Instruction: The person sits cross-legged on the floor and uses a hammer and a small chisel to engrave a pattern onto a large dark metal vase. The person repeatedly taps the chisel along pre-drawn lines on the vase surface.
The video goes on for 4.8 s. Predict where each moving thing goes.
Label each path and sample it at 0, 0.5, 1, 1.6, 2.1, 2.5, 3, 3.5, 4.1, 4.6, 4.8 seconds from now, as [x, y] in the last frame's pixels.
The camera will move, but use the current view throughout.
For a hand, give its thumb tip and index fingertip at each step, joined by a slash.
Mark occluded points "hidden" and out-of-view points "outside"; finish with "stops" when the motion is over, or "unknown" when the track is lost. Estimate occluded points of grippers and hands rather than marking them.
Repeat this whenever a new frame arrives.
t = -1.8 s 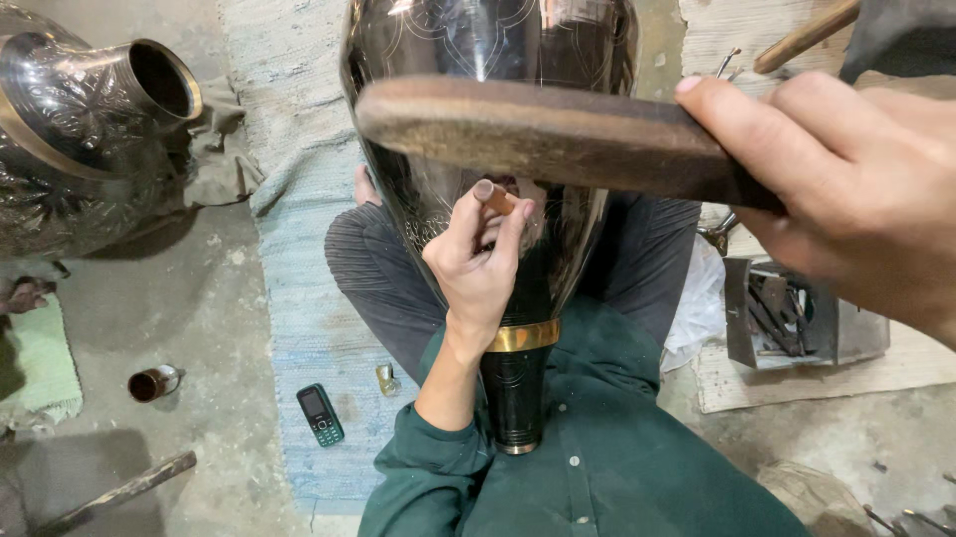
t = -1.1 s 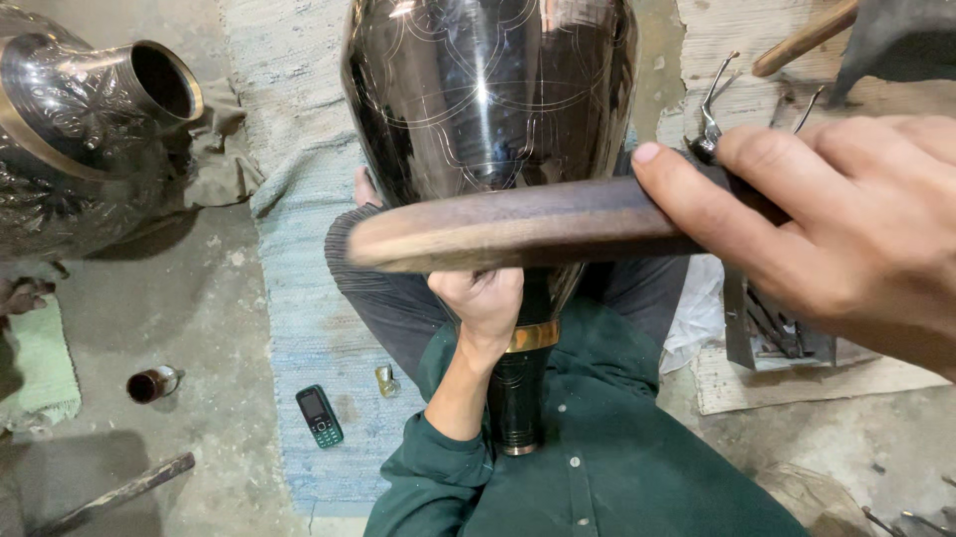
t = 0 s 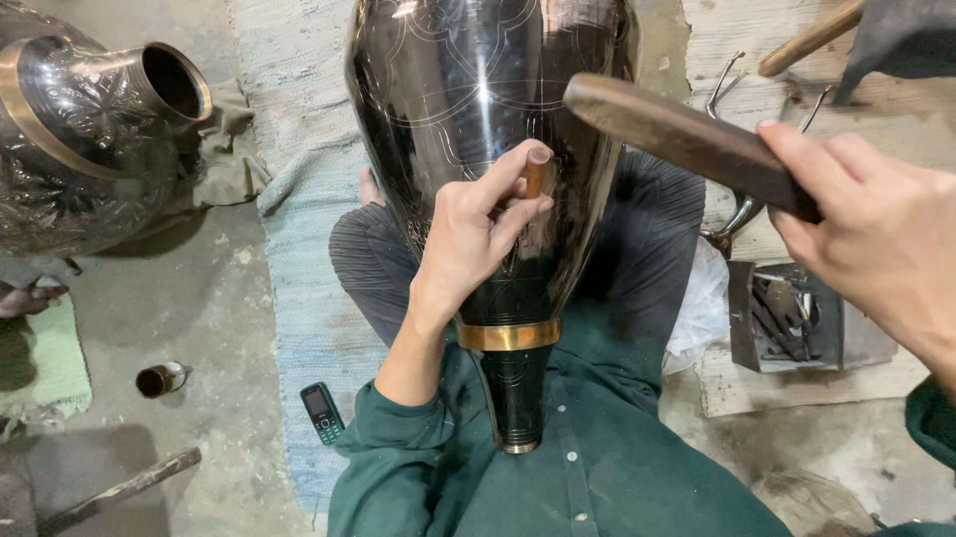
flat wooden mallet stick: [710, 146] [667, 175] [595, 205] [589, 176] [681, 160] [756, 226] [708, 285] [716, 256] [677, 221] [696, 141] [682, 155]
small orange-handled chisel: [533, 179] [531, 200] [516, 212] [499, 226] [547, 197] [584, 191] [605, 226] [599, 207] [523, 180] [536, 180] [535, 181]
left hand: [545, 203]/[538, 143] [545, 207]/[522, 191] [520, 227]/[500, 221] [523, 219]/[496, 212] [561, 211]/[544, 180] [581, 220]/[602, 172] [582, 241]/[618, 217] [582, 226]/[619, 190] [540, 201]/[526, 150] [549, 204]/[539, 155] [551, 202]/[534, 165]
right hand: [765, 207]/[761, 131] [781, 210]/[740, 145] [741, 214]/[672, 152] [755, 217]/[689, 133] [772, 225]/[759, 138] [739, 248]/[786, 208] [668, 302]/[721, 272] [674, 295]/[727, 260] [695, 265]/[703, 207] [762, 200]/[751, 125] [773, 203]/[749, 121]

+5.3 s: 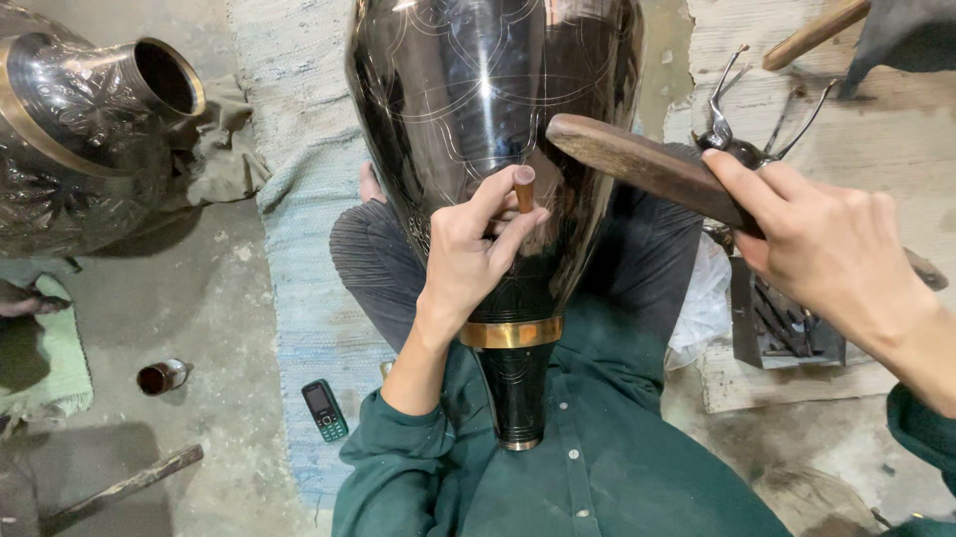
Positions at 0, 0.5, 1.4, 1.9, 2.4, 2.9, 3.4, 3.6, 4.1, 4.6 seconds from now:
flat wooden mallet stick: [680, 182] [694, 136] [578, 222] [616, 188] [602, 215] [642, 194] [753, 215] [738, 235] [687, 208] [694, 209]
small orange-handled chisel: [524, 195] [537, 201] [506, 229] [491, 243] [490, 258] [516, 221] [588, 210] [600, 220] [556, 187] [552, 196]
left hand: [540, 214]/[523, 172] [548, 219]/[536, 182] [514, 240]/[502, 237] [518, 232]/[492, 233] [517, 233]/[502, 236] [545, 221]/[531, 207] [579, 233]/[598, 201] [585, 237]/[606, 210] [561, 218]/[567, 160] [559, 218]/[559, 167]
right hand: [738, 242]/[713, 156] [748, 204]/[758, 119] [729, 211]/[656, 168] [743, 191]/[672, 141] [734, 216]/[655, 162] [787, 218]/[723, 153] [737, 256]/[775, 198] [722, 278]/[765, 230] [724, 249]/[726, 189] [753, 264]/[745, 191]

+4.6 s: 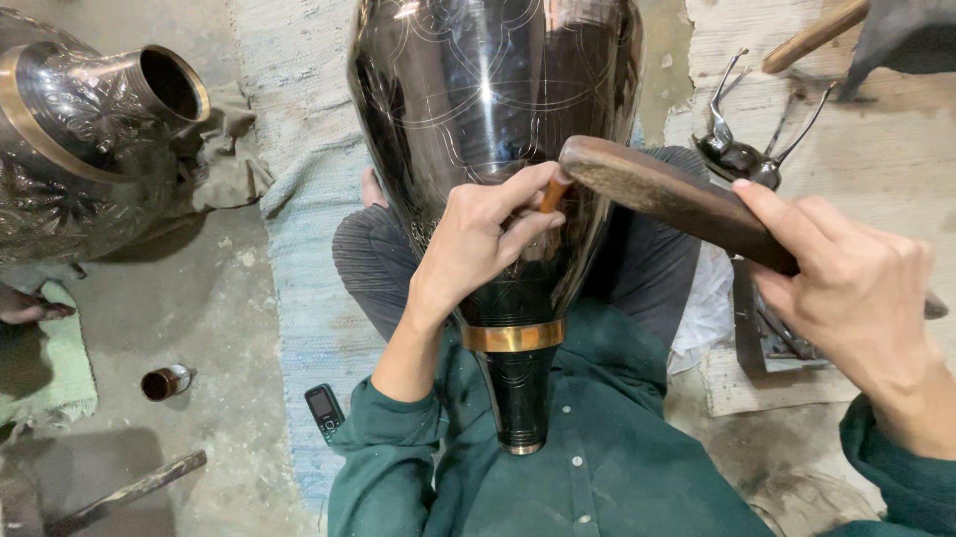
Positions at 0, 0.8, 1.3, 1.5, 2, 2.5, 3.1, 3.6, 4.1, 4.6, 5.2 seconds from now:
flat wooden mallet stick: [695, 209] [695, 183] [613, 231] [598, 239] [599, 246] [644, 206] [699, 249] [672, 234] [762, 172] [798, 172] [750, 184]
small orange-handled chisel: [551, 195] [545, 210] [491, 266] [494, 261] [501, 247] [508, 232] [585, 223] [555, 191] [569, 198] [572, 206] [563, 216]
left hand: [559, 218]/[559, 167] [552, 233]/[547, 197] [516, 244]/[504, 242] [510, 252]/[494, 249] [510, 259]/[502, 251] [541, 228]/[528, 206] [574, 244]/[603, 209] [557, 225]/[564, 167] [565, 226]/[581, 184] [567, 231]/[581, 188] [559, 243]/[574, 201]
right hand: [753, 264]/[745, 191] [747, 251]/[747, 166] [752, 225]/[668, 180] [715, 229]/[650, 182] [710, 240]/[641, 190] [784, 237]/[723, 163] [738, 283]/[743, 228] [696, 282]/[701, 225] [735, 238]/[787, 166] [746, 241]/[794, 193] [730, 251]/[769, 187]

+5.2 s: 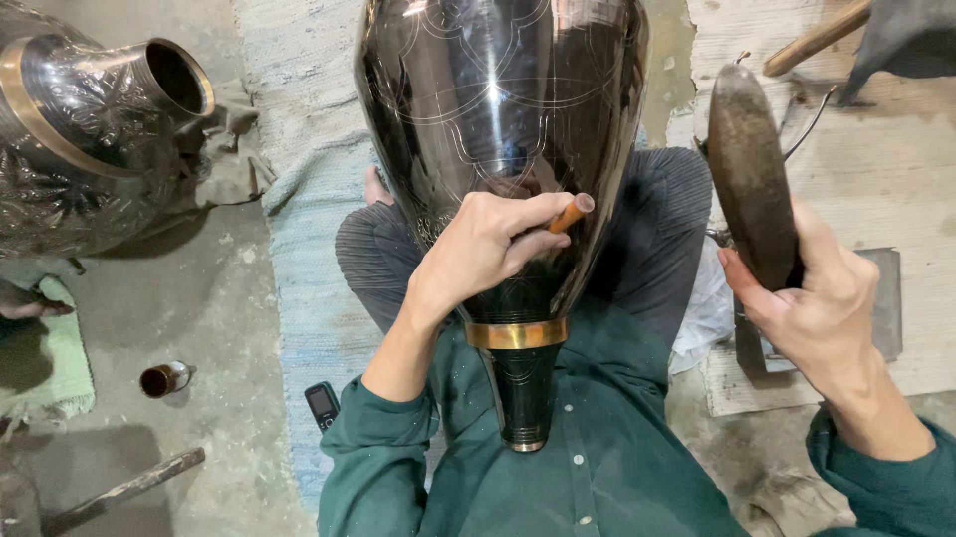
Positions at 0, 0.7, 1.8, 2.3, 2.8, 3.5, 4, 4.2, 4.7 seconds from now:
flat wooden mallet stick: [756, 186] [807, 189] [614, 334] stops
small orange-handled chisel: [568, 216] [574, 228] [367, 203] [375, 219] [377, 222] [365, 189] [378, 215] [383, 226] [471, 165]
left hand: [563, 243]/[579, 202] [566, 255]/[577, 219] [378, 200]/[380, 195] [379, 212]/[361, 178] [387, 222]/[389, 200] [371, 183]/[379, 168] [389, 219]/[410, 212] [391, 220]/[399, 218] [494, 198]/[486, 151]
right hand: [732, 254]/[773, 191] [741, 255]/[773, 211] [651, 134]/[650, 110] [656, 47]/[605, 41] [642, 146]/[641, 120] [643, 121]/[626, 85] [638, 105]/[638, 69] [629, 188]/[633, 161] [644, 287]/[645, 274]

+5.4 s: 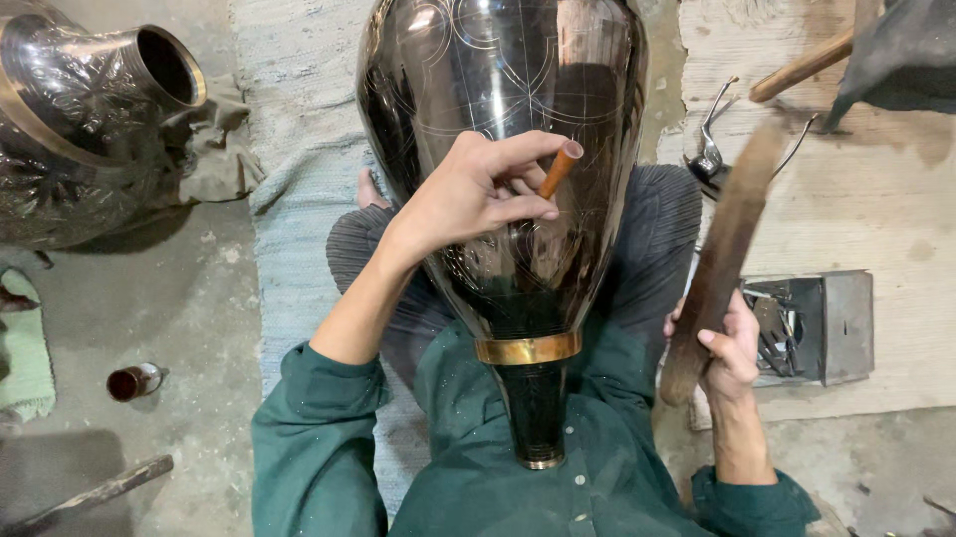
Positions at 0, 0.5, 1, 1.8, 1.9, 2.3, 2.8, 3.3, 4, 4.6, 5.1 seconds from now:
flat wooden mallet stick: [721, 265] [725, 237] [737, 256] [758, 224] [700, 225] [673, 162] [620, 122] [617, 121] [742, 205] [706, 232] [732, 242]
small orange-handled chisel: [556, 175] [571, 177] [590, 204] [582, 189] [582, 194] [537, 175] [486, 181] [506, 183] [578, 172] [586, 196] [586, 202]
left hand: [552, 209]/[572, 143] [563, 214]/[590, 147] [575, 234]/[614, 184] [568, 222]/[600, 170] [569, 223]/[602, 172] [547, 199]/[544, 143] [519, 196]/[491, 172] [530, 198]/[512, 170] [572, 208]/[600, 142] [578, 222]/[613, 167] [571, 232]/[610, 183]
right hand: [697, 334]/[690, 293] [689, 251]/[719, 218] [710, 270]/[737, 250] [706, 262]/[731, 229] [724, 255]/[743, 209] [758, 189]/[743, 118] [755, 140]/[703, 73] [739, 133]/[688, 66] [718, 247]/[738, 216] [726, 267]/[739, 232] [699, 273]/[727, 239]

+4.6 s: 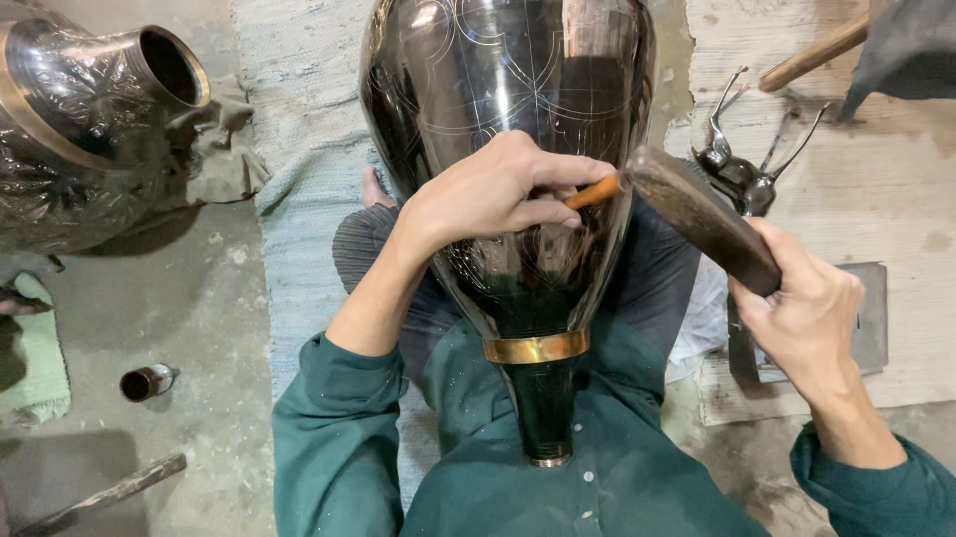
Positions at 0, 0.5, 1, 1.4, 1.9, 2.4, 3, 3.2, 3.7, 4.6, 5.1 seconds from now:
flat wooden mallet stick: [714, 228] [741, 239] [683, 266] [677, 281] [702, 213] [687, 153] [688, 156] [701, 162] [693, 187] [753, 261] [689, 276]
small orange-handled chisel: [590, 194] [589, 200] [588, 223] [591, 237] [579, 199] [543, 185] [533, 182] [543, 194] [538, 177] [583, 222] [583, 239]
left hand: [581, 221]/[617, 163] [574, 231]/[614, 181] [573, 244]/[620, 207] [567, 245]/[616, 223] [565, 228]/[599, 182] [546, 215]/[548, 157] [541, 216]/[539, 166] [541, 225]/[548, 181] [547, 210]/[553, 142] [566, 242]/[610, 199] [563, 251]/[607, 222]
right hand: [734, 263]/[748, 228] [706, 270]/[735, 236] [691, 295]/[718, 265] [690, 295]/[727, 267] [729, 255]/[742, 219] [736, 198]/[739, 153] [736, 214]/[734, 157] [733, 216]/[743, 156] [746, 233]/[736, 170] [723, 279]/[746, 248] [708, 294]/[737, 272]

